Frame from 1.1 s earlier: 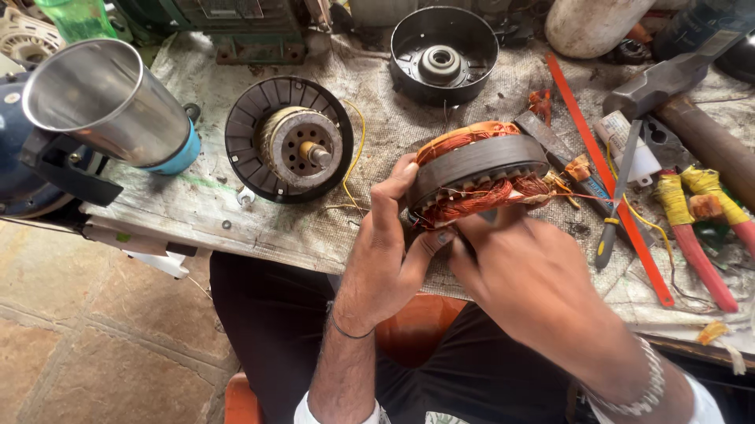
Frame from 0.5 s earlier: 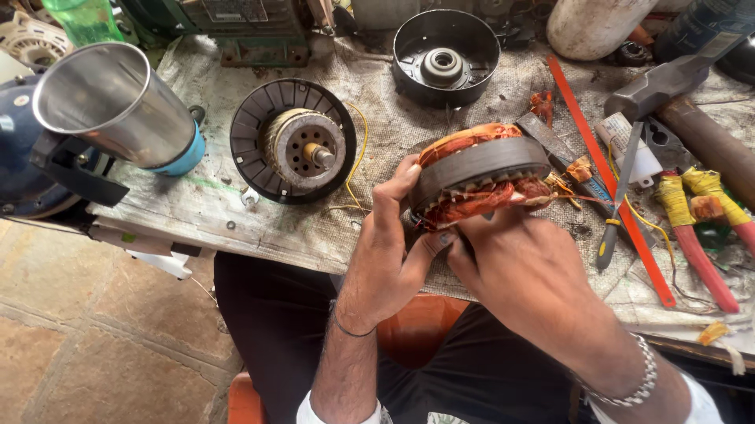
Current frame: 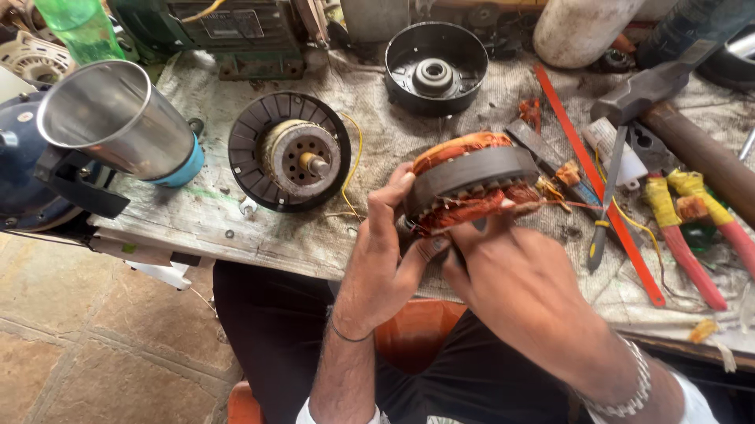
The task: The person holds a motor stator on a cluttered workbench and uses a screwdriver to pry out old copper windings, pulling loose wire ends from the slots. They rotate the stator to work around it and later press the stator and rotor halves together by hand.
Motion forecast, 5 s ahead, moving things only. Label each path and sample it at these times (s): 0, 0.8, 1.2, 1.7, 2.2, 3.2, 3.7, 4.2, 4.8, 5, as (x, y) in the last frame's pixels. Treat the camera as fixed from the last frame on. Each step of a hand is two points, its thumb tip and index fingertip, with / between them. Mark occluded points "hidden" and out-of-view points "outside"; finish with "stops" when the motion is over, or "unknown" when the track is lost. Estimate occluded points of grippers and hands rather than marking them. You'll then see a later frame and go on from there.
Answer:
right hand: (443, 252)/(456, 225) (449, 255)/(466, 246) (447, 252)/(462, 242) (440, 249)/(452, 245) (436, 254)/(455, 248) (448, 263)/(460, 239) (441, 252)/(454, 247) (446, 254)/(455, 237) (447, 256)/(456, 239) (440, 253)/(448, 229)

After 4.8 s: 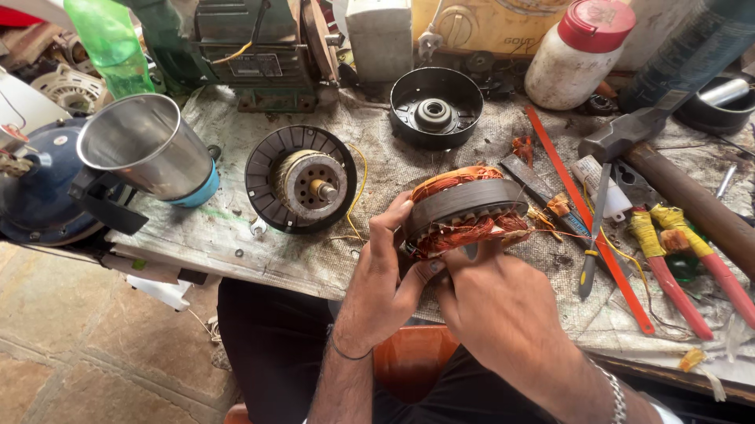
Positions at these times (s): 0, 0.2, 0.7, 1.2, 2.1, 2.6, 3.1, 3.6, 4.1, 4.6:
motor stator with copper windings: (465, 212) (465, 211) (465, 210) (463, 211) (465, 208) (470, 208) (486, 211) (485, 214) stops
left hand: (431, 258)/(410, 207) (435, 257)/(411, 205) (435, 257)/(412, 205) (437, 258)/(412, 206) (436, 256)/(410, 202) (447, 258)/(418, 196) (448, 268)/(437, 191) (444, 269)/(438, 194) (449, 270)/(432, 196) (444, 275)/(438, 194)
right hand: (445, 283)/(454, 266) (438, 279)/(446, 256) (441, 278)/(446, 249) (440, 275)/(454, 262) (444, 270)/(461, 265) (455, 274)/(469, 261) (467, 274)/(483, 271) (467, 274)/(477, 272) (453, 280)/(470, 281) (463, 281)/(479, 279)

